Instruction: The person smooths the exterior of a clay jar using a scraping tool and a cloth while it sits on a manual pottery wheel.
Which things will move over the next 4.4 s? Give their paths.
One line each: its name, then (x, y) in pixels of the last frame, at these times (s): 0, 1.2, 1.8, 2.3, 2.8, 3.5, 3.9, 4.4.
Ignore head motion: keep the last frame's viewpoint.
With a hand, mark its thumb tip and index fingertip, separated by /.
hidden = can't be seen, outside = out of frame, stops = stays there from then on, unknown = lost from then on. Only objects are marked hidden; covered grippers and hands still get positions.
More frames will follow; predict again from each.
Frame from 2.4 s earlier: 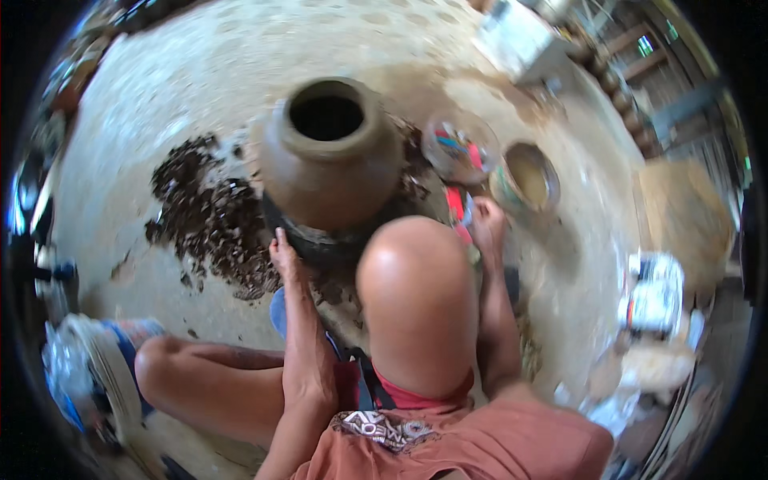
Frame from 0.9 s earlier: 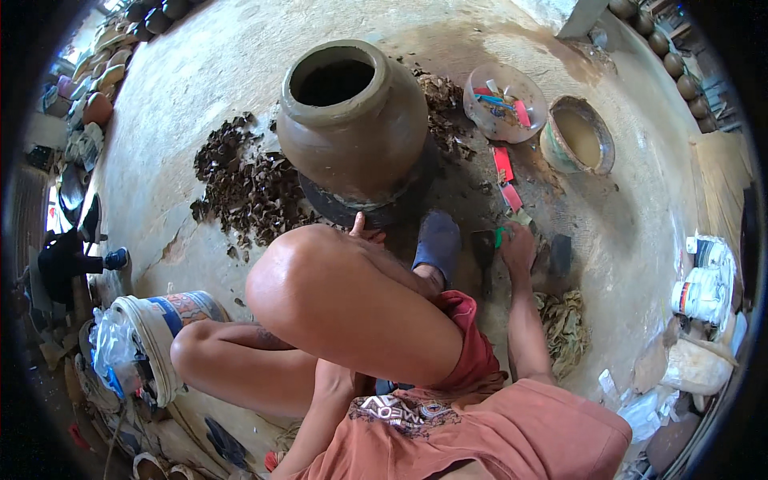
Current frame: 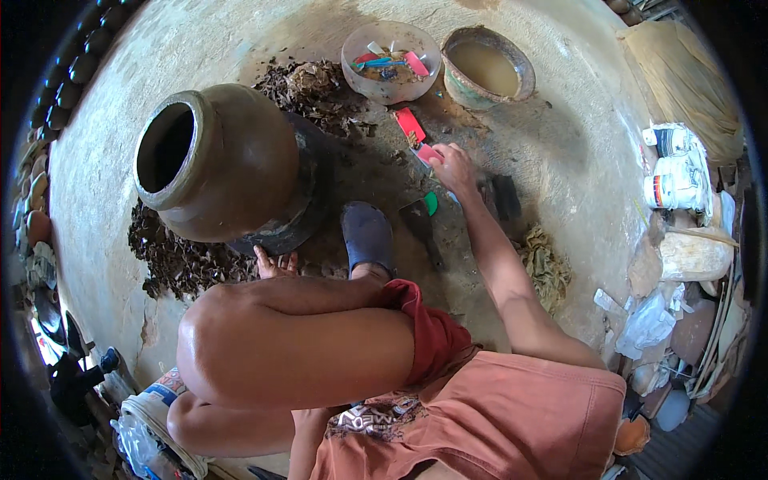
brown clay jar: (222, 162) (222, 162) (222, 160) (204, 171) (210, 172) (200, 174) (207, 174) (209, 172)
dark round pottery wheel: (302, 198) (298, 210) (304, 221) (294, 225) (299, 227) stops
translucent white plastic scraper: (420, 160) (440, 132) (256, 87) (230, 110) (238, 117) (229, 119) (235, 117) (236, 122)
pink rectangular scraper: (428, 154) hidden (452, 157) stops
left hand: (261, 236)/(270, 238) (279, 240)/(290, 237) (247, 218)/(250, 230) (294, 236)/(303, 249) (258, 227)/(267, 236) (258, 229)/(271, 236) (273, 229)/(286, 235) (285, 235)/(297, 242)
right hand: (436, 158)/(437, 148) (448, 127)/(456, 128) (278, 80)/(256, 66) (247, 97)/(232, 91) (260, 108)/(242, 98) (246, 115)/(230, 104) (249, 116)/(236, 103) (248, 123)/(236, 110)

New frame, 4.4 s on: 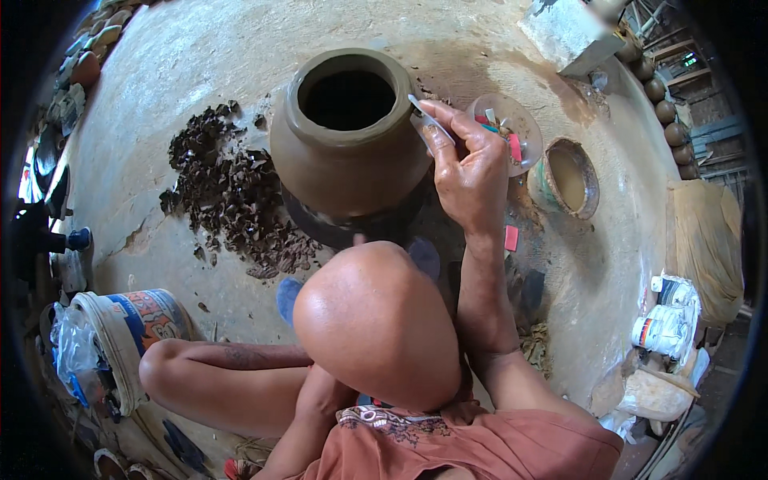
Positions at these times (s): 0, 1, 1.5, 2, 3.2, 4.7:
brown clay jar: (350, 136) (365, 134) (368, 141) (360, 134) (362, 164) (355, 170)
translucent white plastic scraper: (430, 119) (429, 117) (430, 120) (418, 115) (430, 120) (426, 135)
left hand: (337, 228)/(337, 240) (334, 228)/(340, 239) (301, 214)/(313, 221) (293, 211)/(305, 214) (339, 238)/(346, 241) (381, 259)/(391, 265)
right hand: (430, 126)/(425, 107) (434, 124)/(422, 102) (437, 131)/(423, 104) (426, 127)/(408, 100) (437, 127)/(415, 100) (436, 143)/(415, 108)

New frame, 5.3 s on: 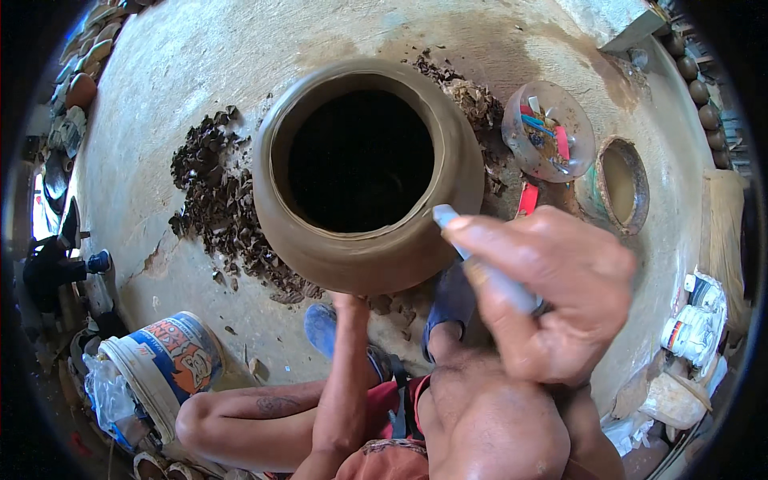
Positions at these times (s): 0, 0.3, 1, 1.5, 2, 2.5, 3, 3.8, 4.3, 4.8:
brown clay jar: (367, 178) (372, 174) (341, 166) (350, 163) (348, 156) (337, 153) (324, 154) (339, 152) (333, 154) (345, 146)
dark round pottery wheel: hidden hidden (383, 269) (397, 269) (387, 265) (417, 223) (442, 188) (418, 231) (448, 173) (462, 185)
translucent white plastic scraper: (482, 258) (519, 158) (495, 204) (499, 231) (481, 242) (473, 264) (488, 298) (533, 248) stops
left hand: (348, 260)/(363, 254) (394, 271)/(403, 271) (336, 252)/(354, 251) (380, 261)/(399, 265) (390, 256)/(411, 264) (338, 240)/(356, 241) (333, 246)/(344, 246) (313, 240)/(321, 239) (339, 234)/(350, 227) (359, 233)/(374, 229)
right hand: (503, 249)/(478, 205) (536, 159)/(527, 135) (493, 193)/(487, 166) (488, 225)/(485, 194) (469, 240)/(465, 204) (453, 255)/(455, 220) (467, 288)/(470, 256) (527, 246)/(531, 232) (457, 253)/(438, 183) (434, 282)/(435, 196)

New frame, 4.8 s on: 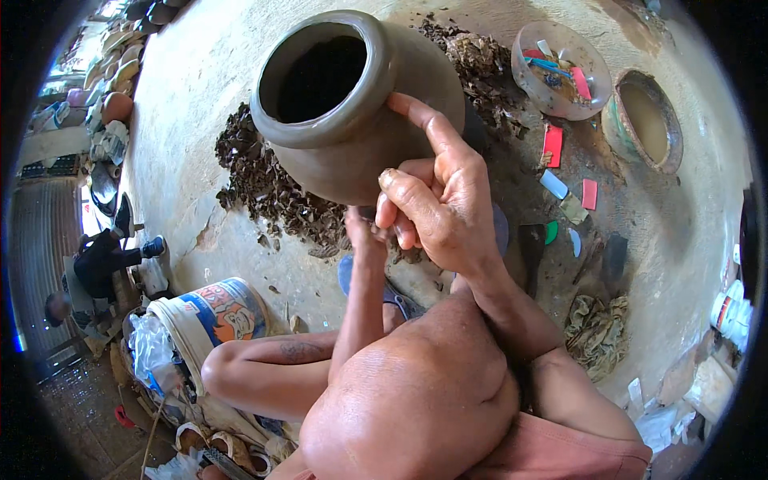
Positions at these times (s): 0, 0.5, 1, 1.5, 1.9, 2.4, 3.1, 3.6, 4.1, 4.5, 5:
brown clay jar: (355, 108) (352, 106) (364, 104) (369, 100) (356, 102) (364, 96) (376, 95) (393, 89) (348, 113) (345, 121) (351, 117)
dark round pottery wheel: (473, 130) (467, 131) (367, 212) (351, 205) (453, 165) (379, 208) (376, 209) (416, 197) (414, 204) stops
left hand: (378, 185)/(394, 181) (381, 187)/(397, 185) (387, 192)/(403, 190) (372, 190)/(390, 188) (369, 195)/(386, 194) (376, 198)/(386, 200) (358, 194)/(368, 200) (339, 151)/(337, 152) (202, 64)/(184, 28) (368, 108)/(429, 73) (390, 58)/outside
right hand: (391, 174)/(394, 108) (377, 188)/(391, 106) (375, 197)/(394, 111) (370, 201)/(395, 113) (353, 247)/(340, 166) (386, 159)/(401, 86) (372, 217)/(329, 158) (455, 141)/(425, 88) (449, 100)/(467, 75) (354, 153)/(443, 13) (401, 120)/(458, 36)

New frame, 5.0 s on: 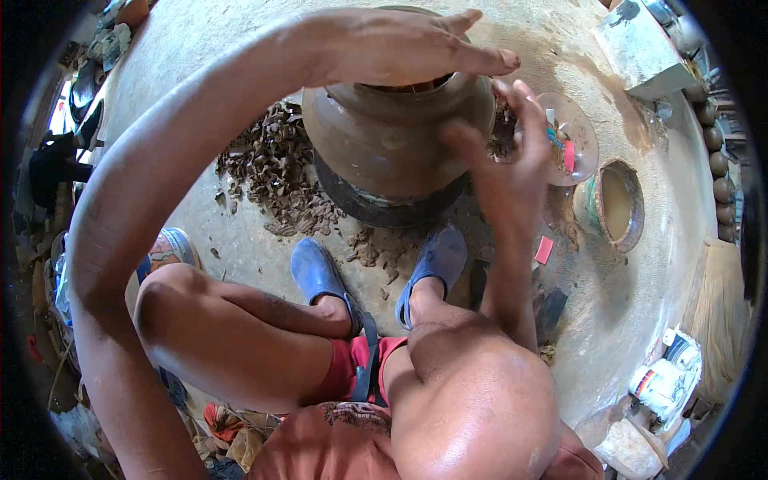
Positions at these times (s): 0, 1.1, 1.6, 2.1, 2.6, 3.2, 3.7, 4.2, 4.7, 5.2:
brown clay jar: (397, 108) (406, 115) (405, 116) (411, 116) (409, 115) (405, 117) (402, 116) (412, 112) (405, 112) (398, 113)
left hand: (467, 77)/(491, 37) (482, 39)/(456, 44) (491, 21)/(428, 28) (494, 31)/(432, 18) (491, 77)/(484, 37) (511, 51)/(479, 42) (481, 38)/(428, 23) (491, 86)/(470, 10) (484, 92)/(465, 34) (465, 110)/(479, 51)
right hand: (444, 130)/(512, 84) (451, 116)/(475, 40) (476, 110)/(483, 73) (449, 163)/(494, 102) (478, 63)/(515, 26) (428, 130)/(492, 37) (503, 85)/(500, 64) (512, 95)/(513, 67) (484, 172)/(504, 139) (456, 177)/(473, 152)

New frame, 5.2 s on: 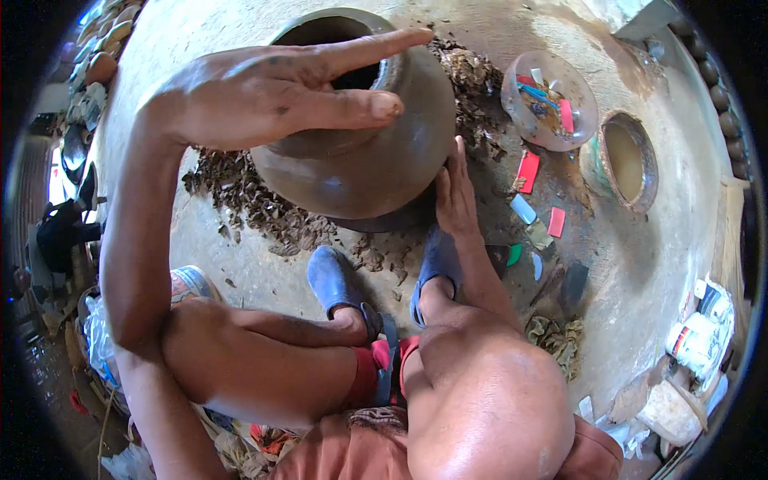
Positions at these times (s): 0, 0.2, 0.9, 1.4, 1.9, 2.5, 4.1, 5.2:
brown clay jar: (353, 120) (343, 119) (352, 116) (350, 118) (354, 116) (330, 126) (362, 101) (344, 96)
dark round pottery wheel: (384, 220) (377, 221) (380, 219) (381, 220) (380, 218) (381, 219) (461, 128) hidden
left hand: (389, 116)/(405, 32) (398, 118)/(397, 53) (405, 90)/(416, 29) (397, 124)/(412, 52) (400, 124)/(414, 45) (405, 97)/(414, 17) (412, 73)/(399, 29) (406, 71)/(400, 28)
right hand: (439, 167)/(453, 135) (437, 162)/(449, 129) (438, 165)/(443, 134) (437, 154)/(444, 122) (436, 150)/(434, 132) (463, 110)/(476, 90) (477, 80)/(479, 72) (462, 82)/(469, 75)

